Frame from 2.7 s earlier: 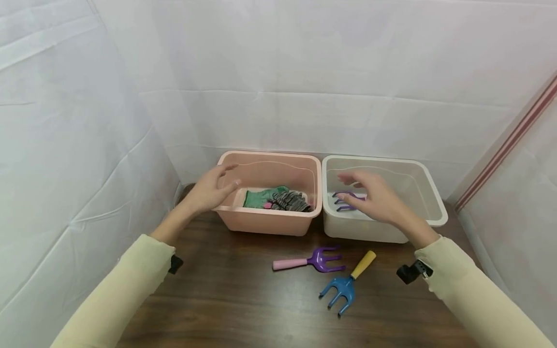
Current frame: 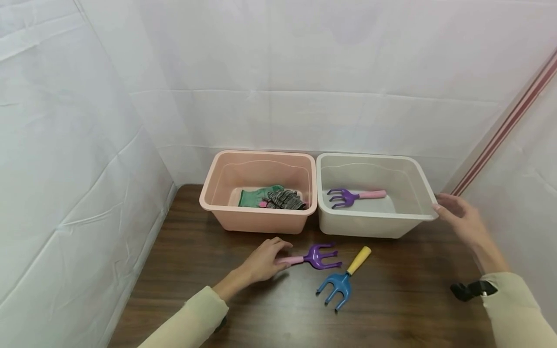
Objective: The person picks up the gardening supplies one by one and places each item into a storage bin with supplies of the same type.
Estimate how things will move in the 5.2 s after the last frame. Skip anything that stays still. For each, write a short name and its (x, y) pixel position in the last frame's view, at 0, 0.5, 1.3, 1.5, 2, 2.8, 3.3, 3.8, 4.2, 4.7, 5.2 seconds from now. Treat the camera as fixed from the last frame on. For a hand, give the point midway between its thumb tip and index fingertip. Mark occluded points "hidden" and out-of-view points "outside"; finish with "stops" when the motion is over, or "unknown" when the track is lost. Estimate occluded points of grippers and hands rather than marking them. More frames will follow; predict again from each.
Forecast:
purple hand rake with pink handle: (308, 258) (308, 258) (308, 258) (308, 258) (308, 259) (307, 257) (310, 253) (317, 248) (323, 242) (325, 235) (327, 230)
left hand: (286, 251) (286, 255) (288, 258) (289, 258) (292, 257) (291, 254) (292, 251) (299, 246) (303, 241) (305, 235) (307, 231)

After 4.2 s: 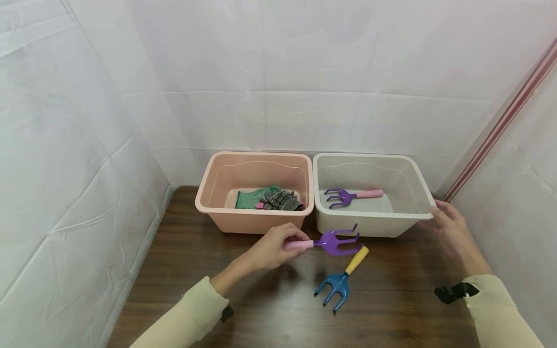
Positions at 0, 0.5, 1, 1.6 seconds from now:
purple hand rake with pink handle: (320, 243) (322, 236) (324, 231) (329, 217)
left hand: (301, 242) (302, 236) (304, 232) (308, 221)

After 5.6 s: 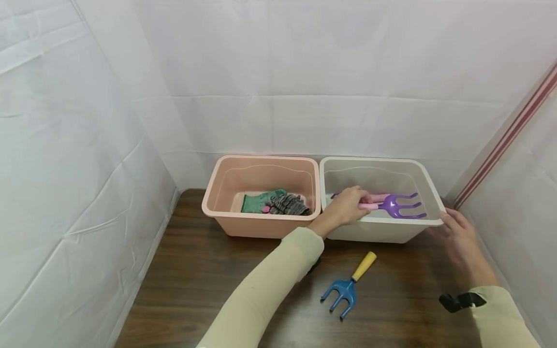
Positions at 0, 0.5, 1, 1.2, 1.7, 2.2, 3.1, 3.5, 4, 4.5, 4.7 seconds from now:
purple hand rake with pink handle: (386, 205) (385, 205) (385, 204) (385, 205) (385, 204) (386, 204) (377, 218) stops
left hand: (361, 205) (361, 206) (361, 205) (361, 204) (361, 205) (363, 204) (370, 203) (377, 206) (382, 225) (379, 250) (375, 255)

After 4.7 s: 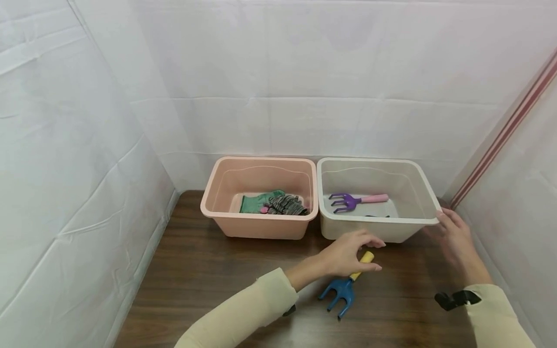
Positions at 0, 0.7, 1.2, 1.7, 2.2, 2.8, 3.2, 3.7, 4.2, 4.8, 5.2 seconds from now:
blue hand rake with yellow handle: (349, 282) (349, 282) (349, 282) (349, 281) (350, 282) (346, 277) (345, 273) (345, 273) (347, 273) (351, 272) (353, 265)
left hand: (373, 253) (360, 258) (355, 260) (355, 263) (354, 267) (351, 267) (350, 269) (352, 268) (355, 270) (358, 269) (359, 263)

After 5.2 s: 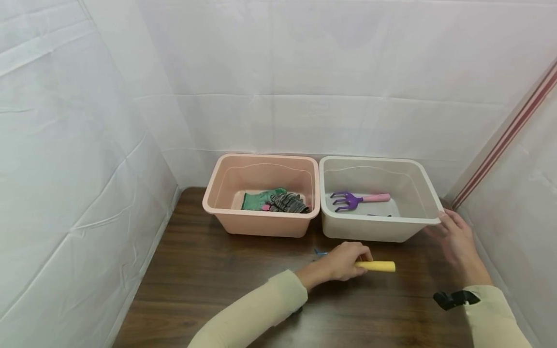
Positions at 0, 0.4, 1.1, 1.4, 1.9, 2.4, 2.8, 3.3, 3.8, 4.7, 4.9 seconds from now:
blue hand rake with yellow handle: (353, 264) (357, 254) (360, 247) (362, 244) (364, 235) (368, 228) (367, 222) (364, 208) (368, 202) (373, 199) (372, 199)
left hand: (359, 262) (364, 252) (367, 246) (369, 243) (372, 237) (376, 230) (375, 224) (374, 212) (376, 204) (380, 200) (379, 201)

